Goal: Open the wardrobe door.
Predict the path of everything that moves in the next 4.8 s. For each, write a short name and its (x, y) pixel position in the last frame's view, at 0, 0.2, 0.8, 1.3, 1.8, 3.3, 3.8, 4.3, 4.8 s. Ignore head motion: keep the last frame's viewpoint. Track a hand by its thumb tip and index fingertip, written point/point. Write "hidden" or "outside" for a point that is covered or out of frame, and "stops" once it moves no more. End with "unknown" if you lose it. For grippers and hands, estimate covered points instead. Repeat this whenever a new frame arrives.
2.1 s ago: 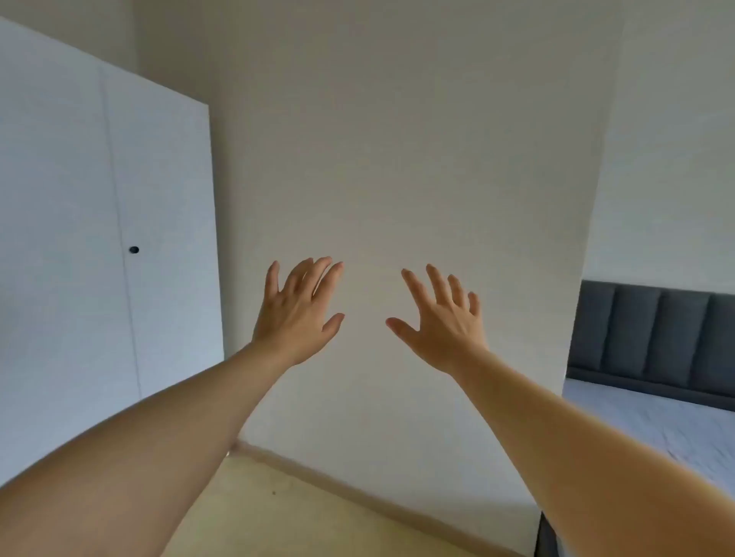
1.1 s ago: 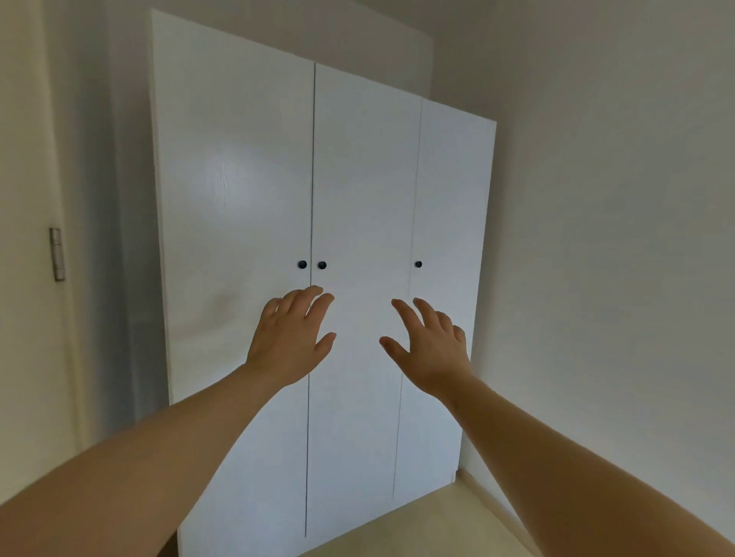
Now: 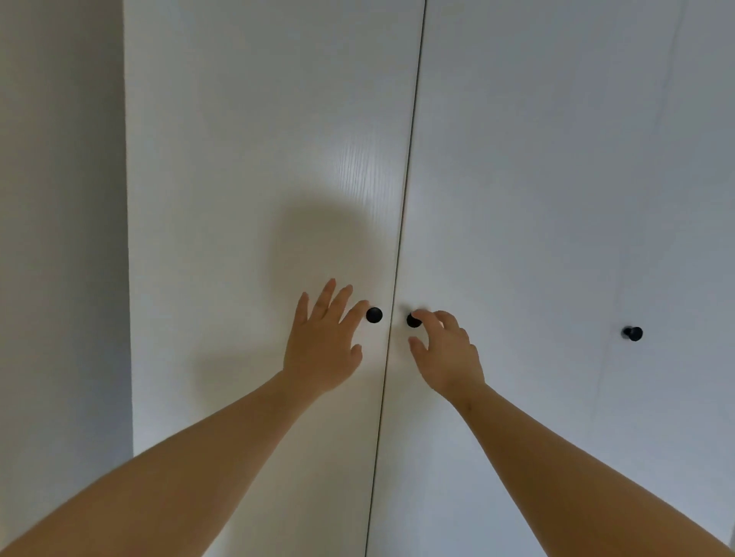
white wardrobe door with black knob: (511, 299) (511, 292) (494, 307) (568, 339) outside (690, 326) stops
white wardrobe door with black knob: (258, 287) (258, 287) (258, 287) (258, 287) (258, 287) (258, 287) (255, 270) (237, 331) (172, 368)
left hand: (360, 334)/(366, 287) (371, 325)/(368, 275) (354, 342)/(355, 292) (495, 417)/(511, 392) outside (366, 322)/(364, 297) (377, 330)/(376, 321) (336, 396)/(325, 384) (190, 461)/(204, 418)
right hand: (414, 334)/(413, 309) (404, 316)/(405, 301) (421, 324)/(416, 326) (544, 372)/(539, 384) outside (422, 350)/(425, 346) (421, 368)/(423, 360) (376, 437)/(373, 426) (279, 455)/(249, 425)

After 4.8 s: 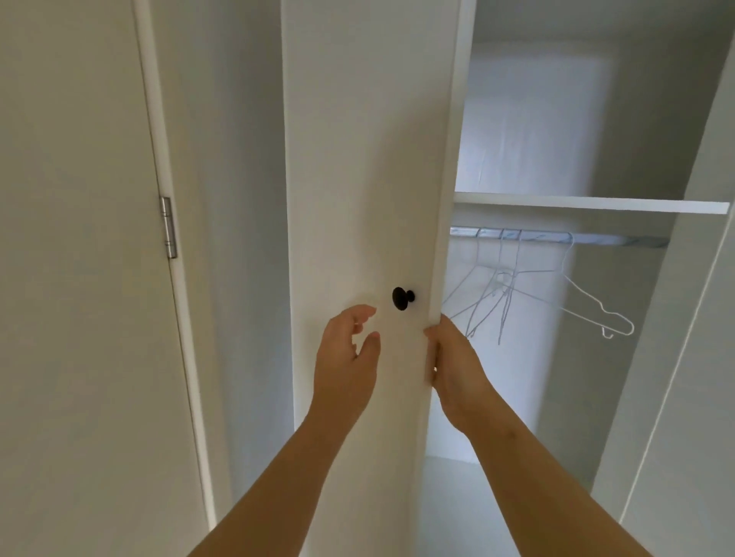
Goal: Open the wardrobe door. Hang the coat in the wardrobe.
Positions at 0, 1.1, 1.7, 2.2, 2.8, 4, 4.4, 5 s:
white wardrobe door with black knob: (362, 270) (127, 282) (127, 322) (127, 322) hidden hidden hidden hidden
left hand: (370, 329)/(377, 304) (145, 345)/(149, 319) (154, 394)/(126, 334) outside unknown
right hand: (423, 331)/(400, 314) (177, 349)/(148, 335) (238, 424)/(231, 407) outside unknown

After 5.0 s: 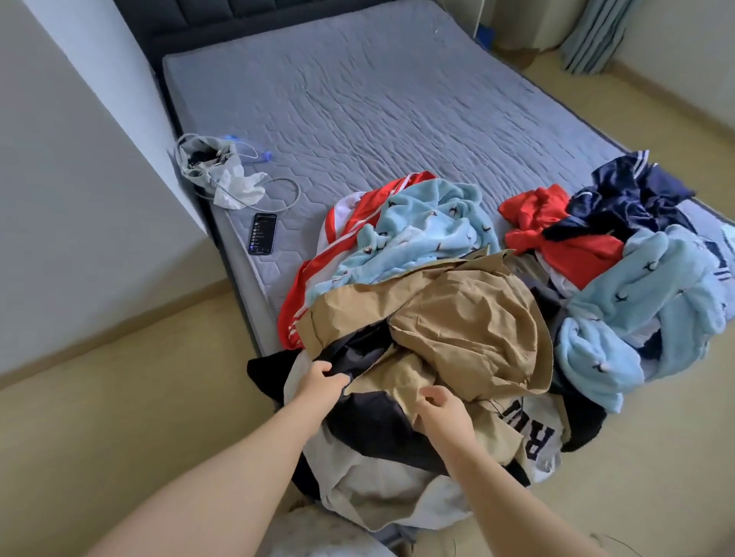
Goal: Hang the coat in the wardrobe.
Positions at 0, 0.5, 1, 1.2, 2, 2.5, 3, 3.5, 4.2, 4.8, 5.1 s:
tan and black coat: (425, 356) (432, 359) (432, 325) (408, 330) (356, 415) (343, 422) (344, 415) (354, 387) (347, 380) (354, 335) (342, 270)
left hand: (345, 375)/(331, 363) (356, 388)/(342, 371) (320, 287)/(334, 271) (265, 244)/(278, 223) (228, 353)/(238, 342) (199, 362)/(207, 350) (217, 333)/(231, 329) (304, 328)/(286, 234) (305, 297)/(294, 288) (258, 212)/(276, 182) (249, 147)/(245, 89)
right hand: (419, 397)/(416, 387) (440, 393)/(435, 382) (396, 328)/(404, 300) (365, 302)/(383, 257) (340, 386)/(356, 338) (343, 370)/(328, 375) (357, 354)/(345, 363) (360, 286)/(318, 269) (356, 250)/(320, 312) (367, 233)/(328, 205) (303, 55)/(219, 6)

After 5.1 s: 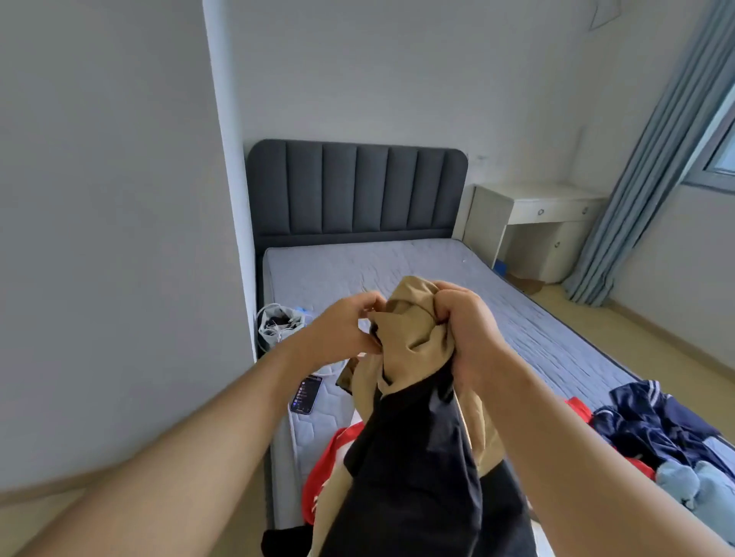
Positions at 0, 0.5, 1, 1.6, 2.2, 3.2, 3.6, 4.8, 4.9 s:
tan and black coat: (408, 431) (396, 308) (385, 383) (399, 399) (367, 263) (361, 542) (370, 536) (408, 494) (404, 510)
left hand: (385, 346)/(394, 322) (344, 196)/(361, 169) (335, 273)/(329, 296) (366, 285)/(371, 295) outside (334, 409)/(346, 419) (334, 373)/(342, 384) (382, 328)/(384, 345) (372, 337)/(376, 346)
right hand: (430, 319)/(408, 305) (456, 97)/(461, 103) (416, 231)/(412, 255) (453, 330)/(443, 319) (415, 24)/(440, 8) (408, 405)/(410, 428) (404, 446)/(409, 406) (492, 402)/(479, 367) (473, 391)/(461, 346)

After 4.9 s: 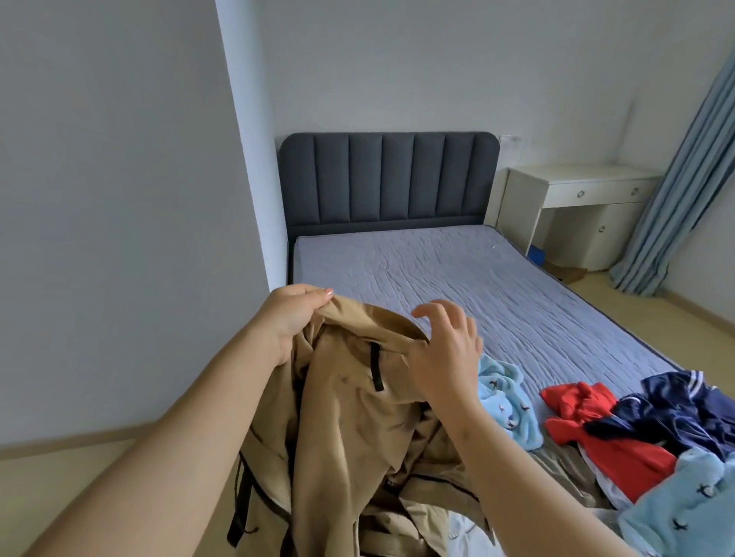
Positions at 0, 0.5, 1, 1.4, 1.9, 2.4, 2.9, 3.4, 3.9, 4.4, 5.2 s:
tan and black coat: (350, 431) (240, 491) outside outside hidden hidden hidden hidden hidden hidden hidden
left hand: (333, 289)/(337, 298) (219, 400)/(217, 347) outside outside unknown
right hand: (421, 338)/(414, 300) (250, 366)/(250, 380) outside unknown

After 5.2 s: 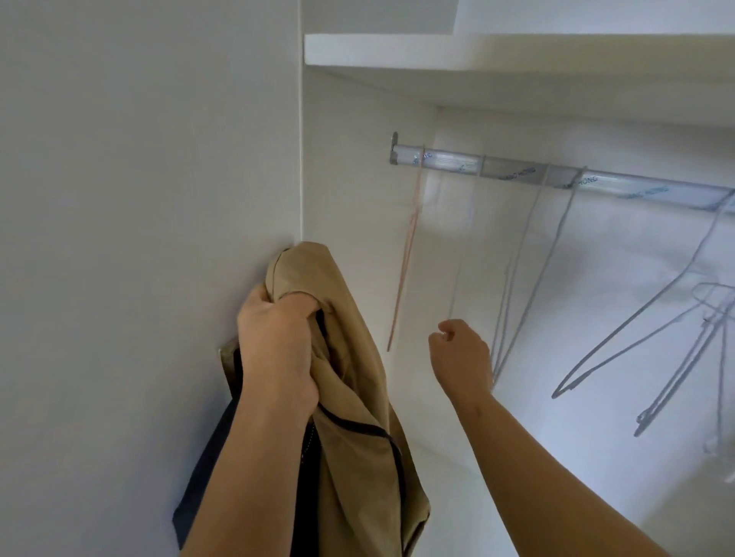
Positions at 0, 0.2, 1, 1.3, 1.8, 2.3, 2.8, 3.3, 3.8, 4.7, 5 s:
tan and black coat: (339, 413) (341, 407) (344, 386) (343, 399) (338, 538) outside hidden hidden hidden outside outside
pink wire hanger: (407, 258) (407, 258) (409, 239) (413, 240) (425, 320) (456, 532) outside outside outside outside outside
white wire hanger: (462, 264) (465, 287) stops
left hand: (309, 288)/(305, 269) (314, 286)/(314, 272) (308, 282)/(307, 269) (310, 297)/(314, 287) (322, 382)/(322, 365) outside unknown
right hand: (439, 332)/(442, 320) (438, 319)/(450, 293) (389, 256)/(382, 243) (397, 273)/(391, 255) (459, 418)/(446, 381) outside unknown

